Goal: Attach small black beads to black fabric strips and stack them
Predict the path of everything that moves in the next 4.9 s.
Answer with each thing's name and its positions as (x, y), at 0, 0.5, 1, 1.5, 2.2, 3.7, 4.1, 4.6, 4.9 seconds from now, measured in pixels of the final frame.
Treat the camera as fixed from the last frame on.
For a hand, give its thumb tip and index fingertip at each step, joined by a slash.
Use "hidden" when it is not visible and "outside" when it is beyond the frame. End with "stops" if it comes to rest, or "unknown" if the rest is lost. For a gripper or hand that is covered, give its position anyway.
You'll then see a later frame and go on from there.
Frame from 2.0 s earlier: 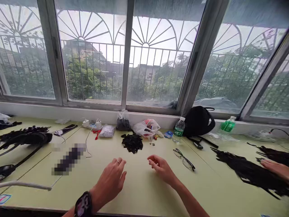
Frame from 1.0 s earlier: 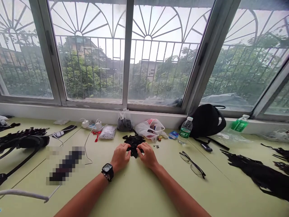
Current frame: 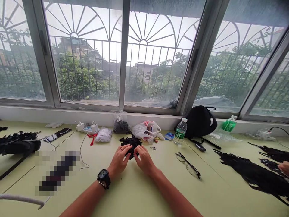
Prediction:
black fabric strip: (132, 153) (133, 156) (131, 157) (131, 158) hidden hidden hidden (131, 158) (124, 156)
left hand: (130, 154)/(134, 148) (132, 156)/(132, 159) (131, 157)/(133, 161) (132, 159)/(134, 162) (133, 158)/(135, 161) (134, 163)/(133, 168) (132, 160)/(131, 165) (134, 154)/(134, 161) (128, 155)/(126, 161)
right hand: (136, 154)/(135, 156) (137, 155)/(136, 156) (133, 158)/(133, 161) (133, 160)/(133, 163) (133, 160)/(134, 162) (132, 164)/(133, 166) (133, 161)/(134, 164) (133, 157)/(131, 157) (137, 157)/(136, 159)

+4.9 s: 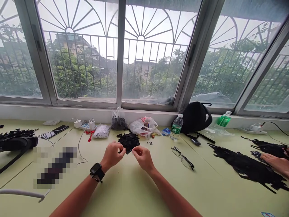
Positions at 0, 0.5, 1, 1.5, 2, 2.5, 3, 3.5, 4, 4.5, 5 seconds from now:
black fabric strip: (121, 151) (113, 157) (105, 165) hidden hidden hidden (101, 163) stops
black fabric strip: hidden hidden hidden hidden (121, 145) (128, 150) (131, 152) (130, 155) (129, 158) (129, 158) (129, 152)
small black bead: (132, 150) (139, 153) (145, 155) (151, 157) (152, 158) stops
left hand: (125, 150)/(123, 155) (105, 157)/(108, 155) (109, 163)/(112, 163) (123, 151)/(123, 150) (120, 146)/(123, 145) (127, 150)/(130, 150) (131, 155)/(132, 157) (131, 156)/(131, 162) (129, 161)/(127, 167) (131, 161)/(127, 167) (129, 152)/(127, 158)
right hand: (134, 151)/(133, 153) (153, 159)/(153, 160) (155, 160)/(153, 160) (154, 158)/(151, 158) (151, 158)/(149, 158) (137, 147)/(133, 143) (131, 154)/(132, 153) (132, 159)/(132, 160) (131, 162)/(131, 164) (129, 162)/(130, 164) (132, 155)/(132, 159)

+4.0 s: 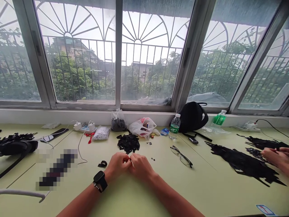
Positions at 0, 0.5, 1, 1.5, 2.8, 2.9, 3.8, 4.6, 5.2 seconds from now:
black fabric strip: (130, 159) (129, 159) (129, 153) (129, 154) (103, 162) stops
left hand: (130, 162)/(127, 167) (131, 161)/(127, 168) (129, 152)/(128, 159) (131, 152)/(131, 160) (128, 161)/(130, 161) (129, 160)/(129, 163) (128, 155)/(132, 154) (132, 154)/(131, 159) (132, 158)/(134, 158)
right hand: (131, 163)/(131, 164) (129, 163)/(131, 164) (132, 156)/(133, 160) (131, 155)/(129, 158) (154, 156)/(155, 157) (153, 155)/(154, 156) (132, 157)/(133, 158) (133, 159)/(135, 162) (134, 159)/(133, 160)

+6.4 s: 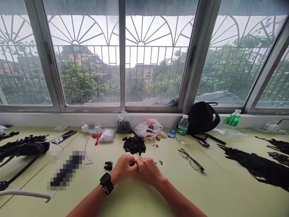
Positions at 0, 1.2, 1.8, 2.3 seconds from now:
black fabric strip: (133, 163) (135, 166) (134, 158) (136, 157)
left hand: (135, 165)/(135, 170) (137, 167)/(137, 174) (135, 156)/(134, 164) (136, 157)/(135, 165)
right hand: (138, 165)/(138, 167) (138, 169)/(139, 170) (139, 158)/(139, 162) (139, 159)/(139, 162)

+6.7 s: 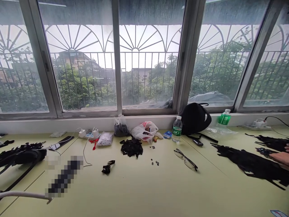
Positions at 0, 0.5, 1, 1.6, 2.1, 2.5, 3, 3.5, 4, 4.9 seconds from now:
black fabric strip: hidden hidden hidden (133, 152) (135, 154) (134, 154) (131, 154) (132, 154) (133, 157) (132, 160)

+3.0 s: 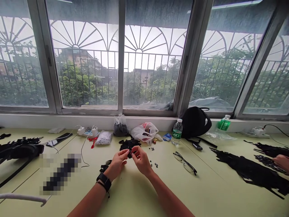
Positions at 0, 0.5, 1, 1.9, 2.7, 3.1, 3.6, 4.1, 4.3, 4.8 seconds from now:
black fabric strip: (130, 154) (131, 155) (132, 157) (130, 161) (130, 160) (128, 158) (131, 159) (117, 160) (112, 160) (113, 170)
left hand: (130, 151)/(130, 151) (132, 153)/(133, 155) (133, 158)/(134, 162) (133, 164)/(134, 169) (133, 159)/(128, 165) (129, 153)/(128, 161) (132, 157)/(131, 165) (110, 162)/(111, 162) (112, 161)/(115, 161) (118, 160)/(115, 161)
right hand: (132, 154)/(131, 152) (133, 155)/(133, 157) (133, 160)/(133, 162) (133, 165)/(132, 166) (133, 160)/(132, 163) (130, 159)/(130, 166) (133, 161)/(132, 166) (155, 160)/(157, 163) (157, 164)/(160, 165) (157, 163)/(160, 164)

